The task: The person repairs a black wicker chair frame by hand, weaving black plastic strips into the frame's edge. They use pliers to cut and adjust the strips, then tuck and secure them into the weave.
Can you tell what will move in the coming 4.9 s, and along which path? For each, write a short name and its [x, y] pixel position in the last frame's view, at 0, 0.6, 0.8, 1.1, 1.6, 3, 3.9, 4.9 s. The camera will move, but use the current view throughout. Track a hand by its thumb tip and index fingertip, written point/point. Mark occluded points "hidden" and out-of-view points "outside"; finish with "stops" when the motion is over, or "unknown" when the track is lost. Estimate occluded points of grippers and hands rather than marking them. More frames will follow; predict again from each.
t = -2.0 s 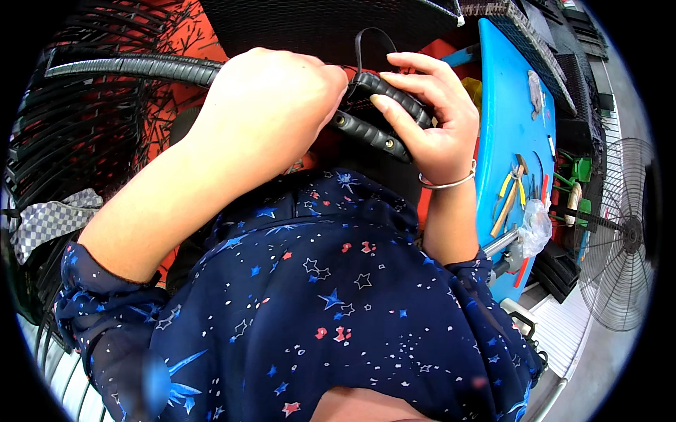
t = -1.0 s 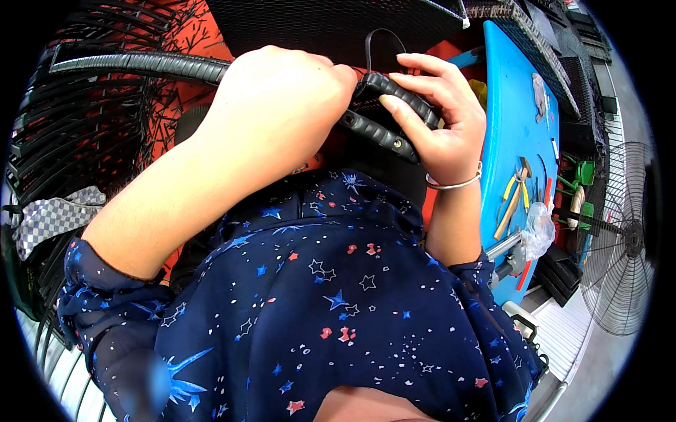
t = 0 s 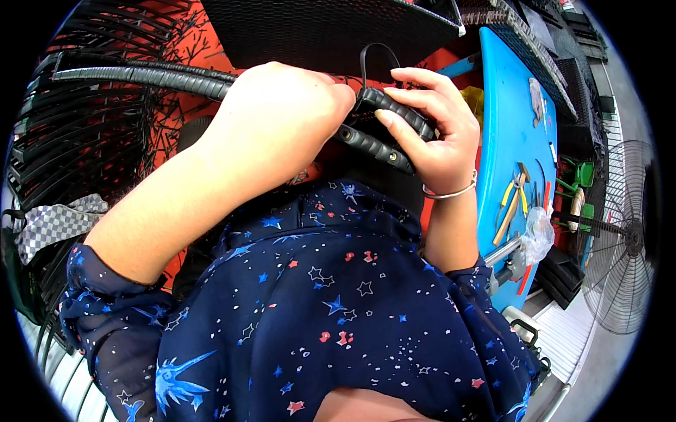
black wicker chair frame: [357, 137] [360, 140] [360, 141] [359, 136] [344, 129] [340, 126] [346, 136] [350, 136]
left hand: [336, 109]/[333, 100] [337, 113]/[340, 100] [341, 112]/[345, 99] [342, 104]/[346, 90] [338, 101]/[337, 87] [344, 94]/[348, 78] [346, 95]/[340, 82] [351, 102]/[347, 87]

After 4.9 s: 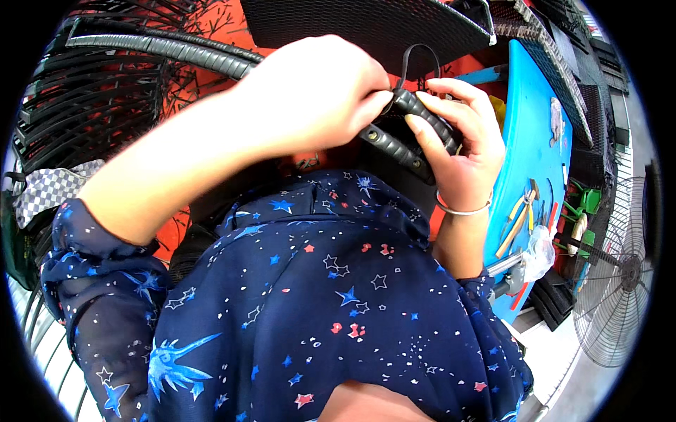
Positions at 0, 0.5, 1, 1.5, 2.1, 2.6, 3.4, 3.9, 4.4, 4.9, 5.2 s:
black wicker chair frame: [370, 135] [319, 112] [308, 109] [314, 128] [276, 184] [293, 162] [252, 169] [249, 169] [244, 164] [245, 184] [241, 95]
black plastic weaving strip: [407, 53] [402, 56] [390, 73] [387, 99] [341, 118] [320, 156] [361, 105] [359, 107] [355, 102] [362, 114] [361, 116]
left hand: [375, 102]/[372, 86] [377, 94]/[384, 87] [367, 42]/[370, 35] [370, 93]/[383, 67] [291, 158]/[292, 128] [246, 101]/[269, 99] [348, 106]/[306, 150] [351, 90]/[324, 143] [349, 81]/[319, 136] [336, 145]/[303, 174] [351, 154]/[275, 186]
right hand: [411, 120]/[422, 97] [408, 124]/[418, 101] [409, 127]/[423, 102] [384, 153]/[443, 76] [363, 202]/[366, 146] [368, 212]/[369, 150] [364, 200]/[367, 149] [367, 200]/[365, 148] [363, 200]/[365, 150] [364, 199]/[364, 153] [371, 205]/[364, 157]

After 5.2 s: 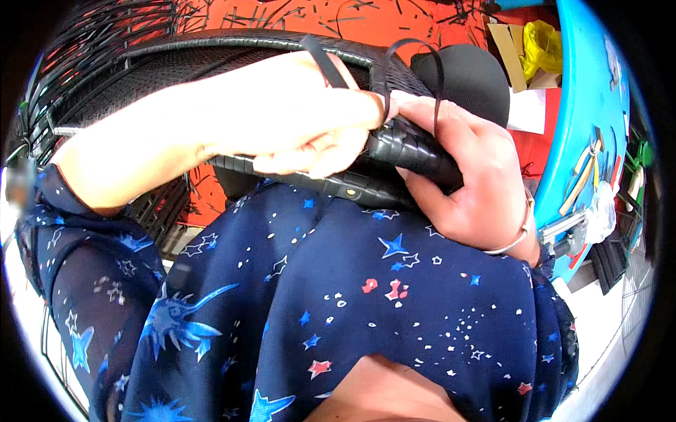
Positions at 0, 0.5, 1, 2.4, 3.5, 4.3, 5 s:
black wicker chair frame: [243, 69] [191, 73] [276, 118] [308, 108] [305, 53] [350, 100] [380, 49]
black plastic weaving strip: [386, 63] [277, 48] [307, 96] [346, 117] [369, 144] [361, 66] [413, 9]
left hand: [383, 109]/[297, 164] [305, 42]/[217, 134] [245, 57]/[193, 100] [341, 165]/[350, 154] [336, 144]/[363, 113] [339, 66]/[342, 54] [407, 33]/[402, 25]
right hand: [419, 161]/[402, 108] [422, 178]/[408, 116] [419, 167]/[404, 103] [442, 150]/[424, 130] [443, 147]/[401, 92] [406, 93]/[399, 51] [440, 31]/[442, 3]

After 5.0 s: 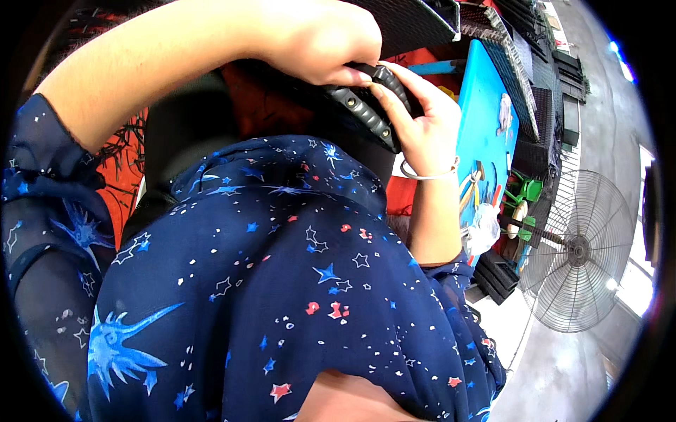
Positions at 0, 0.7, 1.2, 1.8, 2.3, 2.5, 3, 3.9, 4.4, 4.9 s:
black wicker chair frame: [317, 95] [249, 120] [234, 156] [229, 155] [231, 107] [233, 106] [273, 135] [275, 130] [330, 164] [296, 145]
black plastic weaving strip: [361, 69] [336, 102] [335, 135] [349, 127] [265, 111] [271, 80] [271, 80] [365, 149] [363, 175] [361, 199]
left hand: [348, 87]/[343, 78] [337, 164]/[297, 151] [318, 200]/[291, 178] [326, 181]/[312, 154] [285, 61]/[290, 24] [262, 40]/[260, 5] [232, 73]/[209, 54] [227, 50]/[202, 55] [323, 140]/[314, 116] [290, 150]/[286, 124]
right hand: [373, 90]/[382, 68] [349, 158]/[354, 113] [370, 205]/[354, 139] [374, 197]/[355, 137] [344, 161]/[361, 117] [319, 129]/[352, 110] [357, 140]/[381, 109] [380, 158]/[406, 163] [375, 178]/[392, 182] [369, 203]/[380, 200]

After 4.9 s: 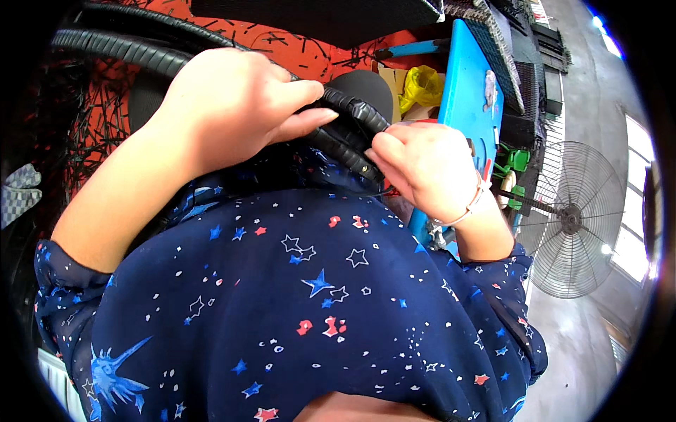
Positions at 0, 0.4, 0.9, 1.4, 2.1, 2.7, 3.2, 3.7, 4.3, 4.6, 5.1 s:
black wicker chair frame: [306, 116] [220, 53] [264, 46] [254, 56] [273, 69] [279, 63] [273, 77] [273, 77] [283, 69] [287, 70] [291, 69]
black plastic weaving strip: [372, 158] [338, 164] [333, 180] [324, 184] [318, 186] [317, 181] [341, 184] [354, 201] [369, 201] [370, 208] [353, 223]
left hand: [307, 115]/[302, 93] [290, 136]/[330, 92] [314, 142]/[347, 96] [305, 150]/[341, 101] [307, 162]/[336, 101] [310, 141]/[341, 98] [320, 175]/[358, 138] [328, 173]/[356, 154] [352, 193]/[367, 174] [352, 194]/[362, 178] [324, 212]/[336, 196]
right hand: [379, 162]/[389, 157] [382, 183]/[385, 176] [364, 187]/[374, 179] [361, 188]/[374, 186] [372, 197]/[377, 187] [365, 190]/[370, 182] [372, 199]/[386, 183] [387, 211]/[399, 189] [376, 157]/[369, 111] [367, 155]/[366, 112] [352, 179]/[346, 92]

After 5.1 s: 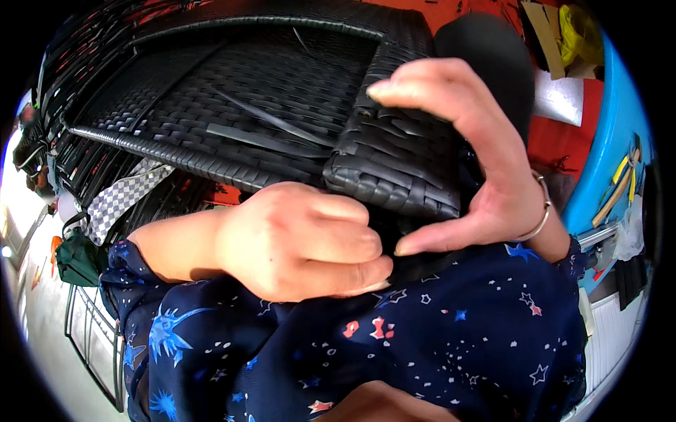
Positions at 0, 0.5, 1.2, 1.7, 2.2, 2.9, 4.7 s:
black wicker chair frame: [275, 105] [292, 100] [300, 100] [287, 112] [226, 174] [270, 102] [395, 60]
black plastic weaving strip: [417, 272] [408, 287] [408, 286] [423, 258] [475, 224] [416, 202] [326, 74]
left hand: [361, 269]/[373, 260] [358, 275]/[373, 264] [360, 269]/[369, 264] [365, 267]/[377, 261] [379, 246]/[401, 241] [221, 120]/[206, 102] [310, 67]/[424, 81]
right hand: [405, 237]/[381, 111] [417, 240]/[387, 100] [405, 229]/[359, 161] [419, 217]/[389, 143] [451, 334]/[435, 180] [410, 142]/[425, 97] [525, 56]/[524, 30]

